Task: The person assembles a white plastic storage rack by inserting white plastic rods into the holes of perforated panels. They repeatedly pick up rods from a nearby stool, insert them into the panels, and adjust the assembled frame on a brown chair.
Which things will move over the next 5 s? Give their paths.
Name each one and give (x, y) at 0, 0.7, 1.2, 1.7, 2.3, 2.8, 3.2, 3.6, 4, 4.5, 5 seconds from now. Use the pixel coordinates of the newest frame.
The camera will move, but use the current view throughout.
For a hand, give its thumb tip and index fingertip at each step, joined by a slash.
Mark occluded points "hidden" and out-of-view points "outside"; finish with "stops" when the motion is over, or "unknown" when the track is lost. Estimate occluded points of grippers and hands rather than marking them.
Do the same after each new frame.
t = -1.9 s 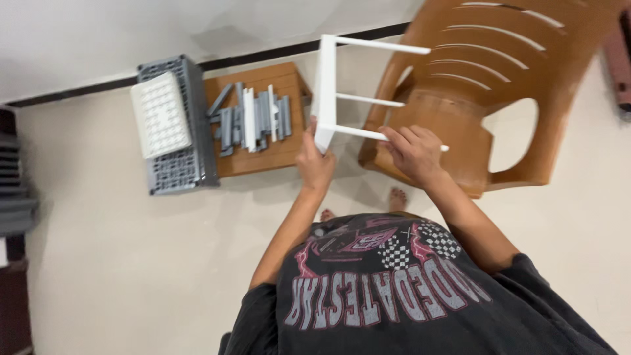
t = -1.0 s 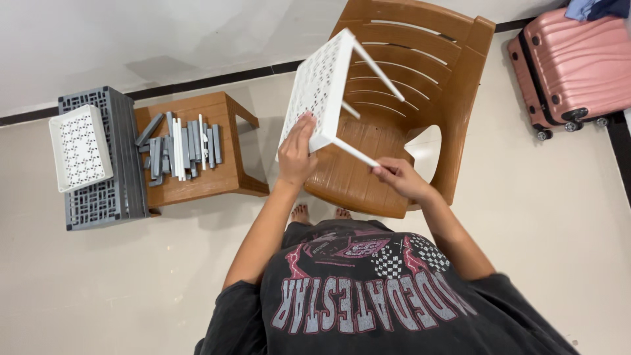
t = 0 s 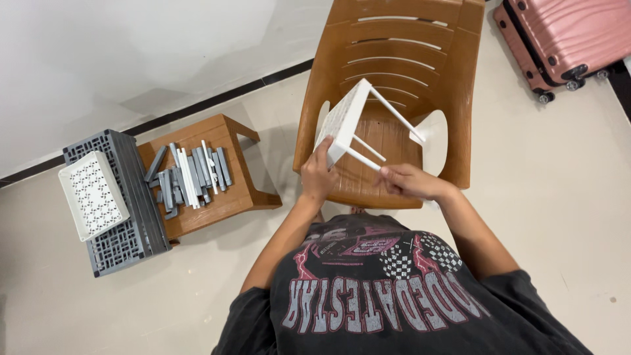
white perforated plastic tray: (341, 120) (343, 120) (338, 118) (330, 134) (311, 126) (330, 143) (325, 163) (287, 184) (218, 229) (131, 274) (117, 269)
white plastic rod: (373, 166) (380, 168) (372, 173) (371, 160) (429, 105) (428, 84) (406, 107) (331, 127) (245, 203) (230, 148) (224, 186)
white plastic rod: (369, 148) (376, 142) (372, 140) (376, 141) (380, 142) (382, 165) (382, 181) (326, 169) (244, 233) (171, 249) (155, 250)
white plastic rod: (397, 113) (404, 105) (399, 105) (387, 116) (386, 88) (405, 128) (395, 142) (349, 147) (256, 189) (141, 215) (130, 210)
left hand: (328, 161)/(326, 137) (321, 157)/(320, 133) (316, 158)/(315, 134) (320, 165)/(313, 146) (289, 137)/(285, 128) (301, 165)/(294, 155) (296, 192)/(286, 181) (285, 232)/(271, 214) (225, 242)/(214, 236) (135, 283)/(130, 284) (115, 282)/(111, 282)
right hand: (382, 168)/(387, 176) (398, 171)/(394, 188) (390, 175)/(382, 184) (402, 159)/(398, 162) (447, 143)/(452, 140) (438, 120)/(440, 122) (410, 141)/(410, 150) (343, 169)/(346, 174) (252, 231)/(259, 229) (218, 179)/(219, 173) (206, 207)/(210, 200)

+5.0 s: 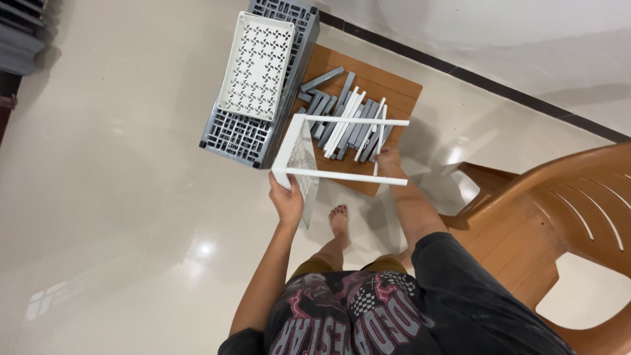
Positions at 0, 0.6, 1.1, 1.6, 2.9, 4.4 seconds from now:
white perforated plastic tray: (298, 163) (298, 156) (372, 152) (541, 197) outside outside
white plastic rod: (380, 140) (376, 126) stops
white plastic rod: (347, 177) (344, 173) (420, 207) (541, 261) outside outside
white plastic rod: (357, 120) (357, 117) (447, 148) (626, 229) outside outside
left hand: (289, 174)/(282, 169) (290, 168)/(282, 162) (363, 181)/(356, 159) (510, 231)/(523, 197) outside outside
right hand: (370, 153)/(375, 149) (364, 142)/(374, 129) (467, 171)/(448, 163) (553, 271)/(530, 278) outside outside

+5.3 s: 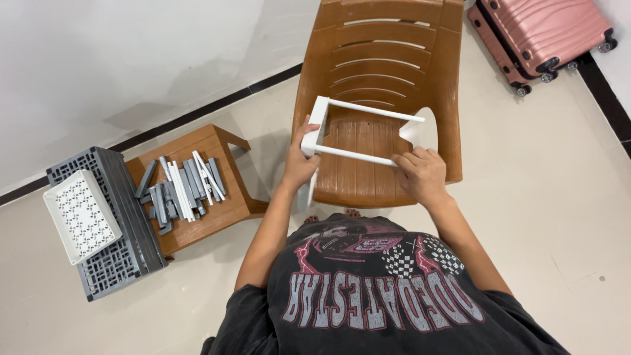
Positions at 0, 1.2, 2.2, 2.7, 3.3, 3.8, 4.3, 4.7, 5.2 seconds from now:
white perforated plastic tray: (314, 133) (323, 134) (233, 179) (155, 214) (149, 236) (122, 236) (84, 260) (87, 272) (85, 275)
white plastic rod: (367, 158) (410, 101) (272, 188) (189, 212) (171, 213) (172, 216) (192, 183) (167, 191) (165, 196)
white plastic rod: (376, 110) (392, 116) (304, 195) (208, 205) (189, 212) (187, 211) (214, 176) (188, 183) (171, 196)
left hand: (315, 155)/(320, 127) (322, 155)/(325, 134) (235, 213)/(218, 197) (160, 235)/(146, 226) (133, 236)/(121, 229) (115, 242)/(101, 235) (72, 278)/(63, 277) (82, 299)/(76, 300) (85, 300)/(81, 300)
right hand: (390, 163)/(396, 161) (413, 139)/(411, 141) (293, 202)/(291, 218) (198, 230)/(192, 220) (170, 230)/(181, 217) (178, 228)/(172, 223) (201, 201)/(206, 204) (170, 208)/(173, 207) (156, 226)/(164, 204)

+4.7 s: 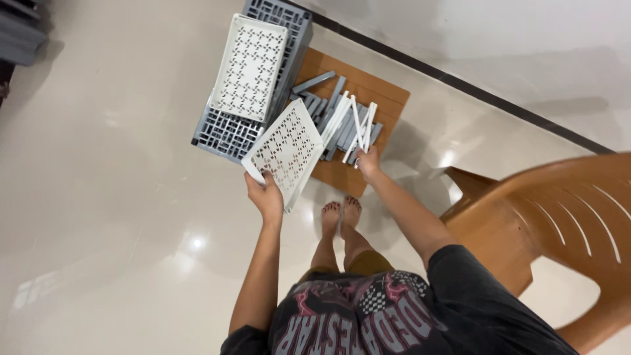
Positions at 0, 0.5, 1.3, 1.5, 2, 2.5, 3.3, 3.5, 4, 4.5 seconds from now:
white perforated plastic tray: (286, 153) (277, 151) (281, 154) (284, 156) (293, 153) (344, 171) (442, 224) (464, 235) (478, 241) (451, 217)
white plastic rod: (357, 123) (341, 118) (353, 137) (357, 133) (360, 129) (371, 131) stops
white plastic rod: (369, 128) (335, 118) (342, 120) stops
left hand: (266, 172)/(258, 167) (263, 172)/(256, 168) (265, 175)/(258, 172) (267, 174)/(260, 170) (273, 174)/(268, 169) (296, 169)/(295, 163) (393, 196)/(387, 181) (414, 205)/(399, 189) (428, 222)/(409, 201) (409, 232)/(405, 214)
right hand: (357, 146)/(358, 146) (319, 140)/(339, 128) (342, 145)/(347, 132) (350, 143)/(351, 132) (355, 141)/(358, 131) (413, 171)/(404, 166) (507, 247)/(492, 240) (534, 262)/(518, 252) (544, 263)/(530, 255) (509, 239)/(495, 231)

